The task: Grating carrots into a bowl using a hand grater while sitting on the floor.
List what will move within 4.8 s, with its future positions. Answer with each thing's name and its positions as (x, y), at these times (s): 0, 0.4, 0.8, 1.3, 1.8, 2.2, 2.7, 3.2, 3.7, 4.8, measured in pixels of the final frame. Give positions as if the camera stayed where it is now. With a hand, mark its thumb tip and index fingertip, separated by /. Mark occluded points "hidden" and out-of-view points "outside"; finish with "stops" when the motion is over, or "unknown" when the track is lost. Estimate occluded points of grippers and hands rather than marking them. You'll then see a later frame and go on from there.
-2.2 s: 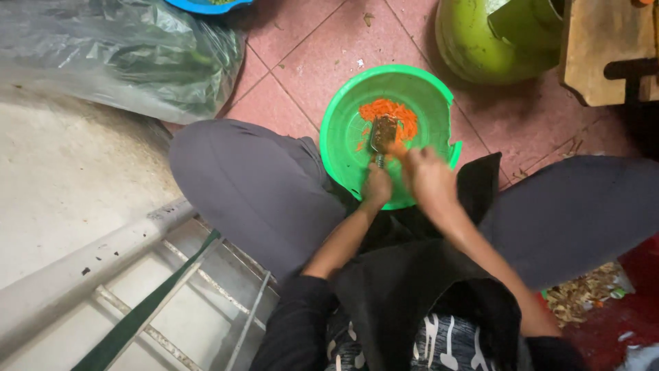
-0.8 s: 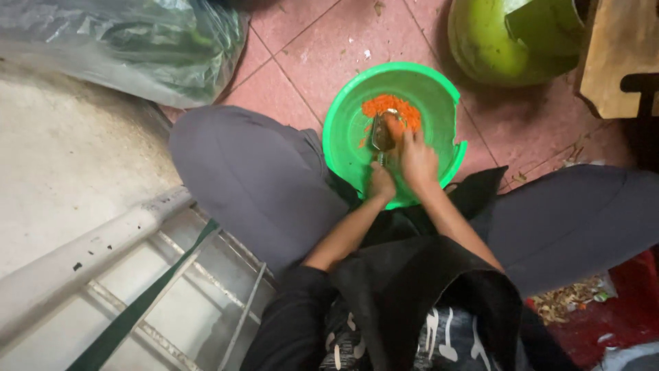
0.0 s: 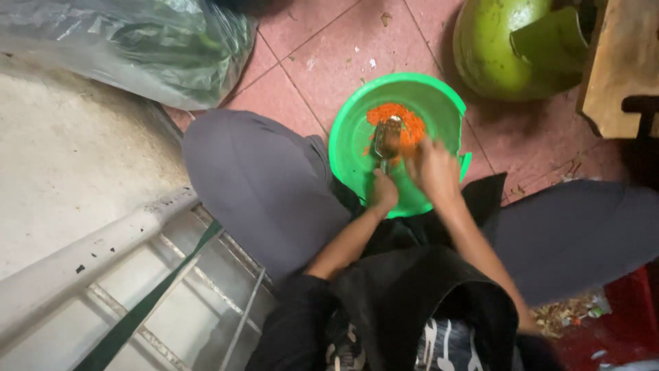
metal hand grater: (385, 144) (388, 147) (394, 143) (389, 150) (391, 145) (389, 147) (392, 145) (404, 148) (414, 145) (422, 143)
partly grated carrot: (408, 150) (402, 162) (400, 151) (406, 138) (403, 152) (405, 134) (406, 158) (423, 141) (438, 146) (436, 158)
left hand: (388, 175)/(386, 177) (389, 177)/(385, 179) (395, 176)/(389, 176) (392, 175)/(386, 177) (392, 175)/(388, 178) (391, 175)/(388, 179) (394, 174)/(390, 177) (404, 176)/(397, 172) (415, 168)/(408, 168) (418, 177)/(409, 172)
right hand: (404, 162)/(417, 150) (404, 164)/(418, 153) (404, 159)/(417, 146) (408, 155)/(420, 146) (405, 161)/(418, 148) (406, 151)/(418, 140) (409, 161)/(420, 152) (422, 157)/(438, 146) (438, 143)/(452, 138) (435, 151)/(452, 150)

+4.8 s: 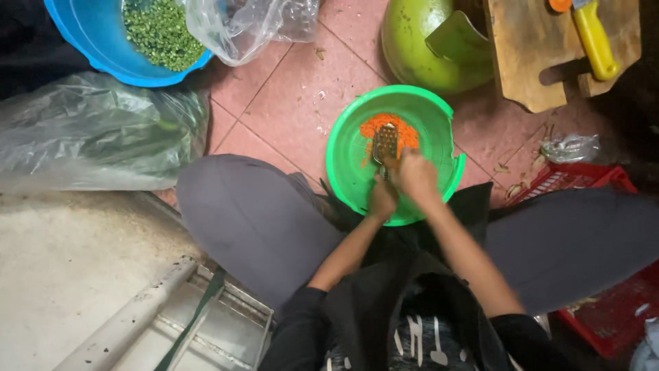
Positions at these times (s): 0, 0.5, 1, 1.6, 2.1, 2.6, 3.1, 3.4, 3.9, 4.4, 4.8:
metal hand grater: (384, 149) (380, 154) (384, 152) (376, 157) (377, 155) (377, 152) (374, 158) (376, 149) (376, 158) (377, 158) (381, 156)
partly grated carrot: (393, 163) (394, 139) (395, 160) (388, 136) (394, 133) (386, 162) (381, 143) (382, 162) (389, 144) (391, 137) (395, 138)
left hand: (391, 183)/(382, 180) (388, 182)/(378, 183) (389, 184)/(381, 184) (385, 182)/(374, 184) (383, 185)/(373, 183) (381, 189)/(373, 190) stops
right hand: (389, 157)/(406, 151) (393, 148)/(405, 141) (393, 158)/(402, 147) (388, 145)/(400, 136) (397, 136)/(411, 132) (389, 165)/(397, 155) (378, 151)/(387, 144) (385, 164)/(388, 153) (383, 150)/(387, 143) (387, 142)/(398, 137) (389, 142)/(397, 132)

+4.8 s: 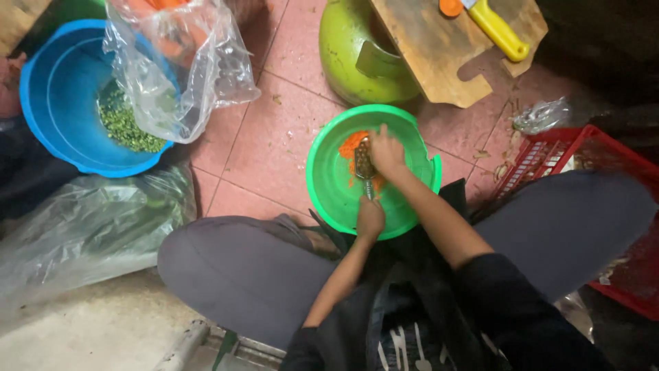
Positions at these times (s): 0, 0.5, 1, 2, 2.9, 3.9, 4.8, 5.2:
metal hand grater: (364, 166) (358, 169) (367, 158) stops
partly grated carrot: (373, 145) (388, 149) (388, 149) (388, 149) (388, 149) (381, 138) (385, 135) (381, 162)
whole peeled carrot: hidden hidden hidden hidden (345, 86) outside stops
left hand: (375, 199)/(368, 202) (361, 201)/(354, 203) (381, 222)/(384, 209) (500, 150)/(518, 138) (394, 189)/(391, 180) (396, 198)/(377, 190) (410, 229)/(404, 221) (394, 203)/(373, 185)
right hand: (368, 151)/(374, 139) (572, 149)/(558, 145) (515, 74)/(534, 62) (507, 77)/(520, 61) (381, 74)/(368, 75) (381, 155)/(385, 138) (387, 151)/(401, 130) (391, 170)/(385, 159)

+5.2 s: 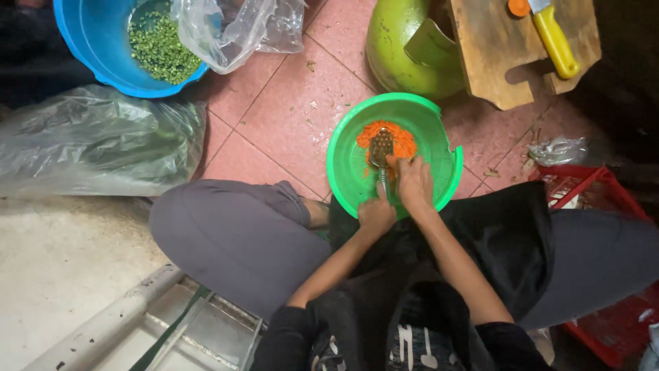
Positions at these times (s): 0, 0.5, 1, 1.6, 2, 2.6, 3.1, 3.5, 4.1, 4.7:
metal hand grater: (381, 155) (376, 159) (377, 151) (374, 158) (378, 160) (388, 181) (386, 164) (397, 168) (392, 158) (390, 149)
partly grated carrot: (396, 162) (387, 140) (388, 164) (382, 142) (388, 140) (396, 146) (394, 144) (406, 162) (406, 167) (403, 146)
left hand: (393, 208)/(376, 185) (389, 206)/(375, 181) (384, 200)/(371, 178) (387, 197)/(373, 175) (387, 194)/(368, 176) (397, 209)/(377, 196) (400, 203)/(386, 196) (397, 207)/(393, 205) (387, 204)/(386, 184) (388, 201)/(385, 179)
right hand: (401, 174)/(399, 161) (392, 152)/(399, 140) (393, 161)/(401, 153) (385, 156)/(392, 146) (388, 152)/(396, 135) (385, 144)/(395, 128) (388, 149)/(398, 131) (400, 174)/(409, 154) (403, 175)/(415, 163) (400, 156)/(413, 140)

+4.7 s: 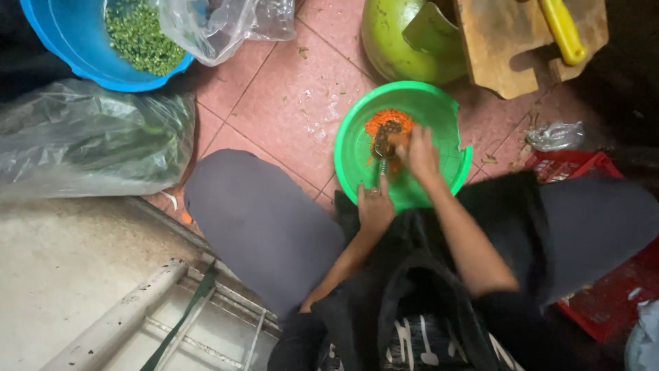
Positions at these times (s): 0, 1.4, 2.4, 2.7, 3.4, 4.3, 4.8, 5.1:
metal hand grater: (385, 143) (385, 148) (394, 160) (387, 155) (369, 185) (381, 176) (381, 166) (378, 168)
partly grated carrot: (398, 140) (399, 134) (405, 168) (397, 174) (400, 173) (395, 170) (386, 177) (389, 160)
left hand: (385, 197)/(381, 175) (391, 199)/(384, 174) (388, 197)/(386, 202) (386, 194)/(385, 201) (378, 208)/(377, 207) (391, 215)/(374, 187) (380, 211)/(374, 191) (381, 213)/(373, 190)
right hand: (396, 150)/(408, 133) (399, 133)/(412, 116) (401, 178)/(412, 170) (398, 172)/(410, 165) (396, 167)/(405, 164) (403, 163)/(405, 160) (387, 178)/(396, 168) (387, 162)/(400, 154)

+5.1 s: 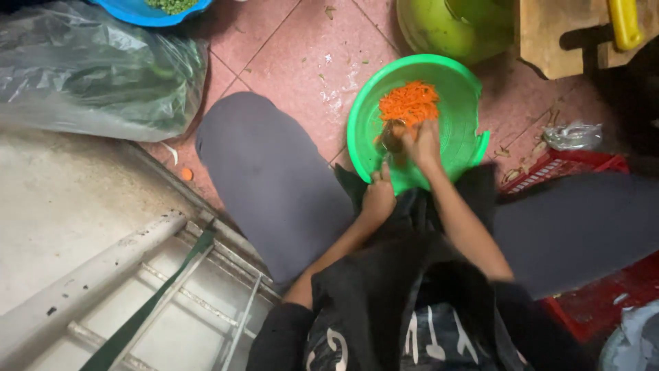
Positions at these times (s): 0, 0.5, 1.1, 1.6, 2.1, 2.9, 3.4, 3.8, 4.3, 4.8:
metal hand grater: (391, 139) (389, 129) (386, 137) (382, 145) (376, 143) (381, 154) (381, 154) (381, 153) (382, 153) (384, 145)
partly grated carrot: (403, 133) (396, 139) (405, 118) (397, 134) (387, 128) hidden hidden hidden hidden hidden
left hand: (387, 187)/(382, 161) (385, 187)/(381, 157) (382, 184)/(377, 161) (379, 190)/(375, 166) (376, 199)/(367, 168) (392, 209)/(382, 192) (389, 206)/(381, 183) (390, 207)/(381, 189) (390, 206)/(381, 189) (391, 186)/(382, 159)
right hand: (401, 134)/(415, 128) (397, 140)/(413, 133) (400, 124)/(414, 116) (390, 128)/(400, 128) (384, 129)/(398, 122) (381, 134)/(394, 125) (382, 135)/(395, 125) (381, 135)/(395, 125) (383, 133)/(395, 124) (388, 120)/(401, 118)

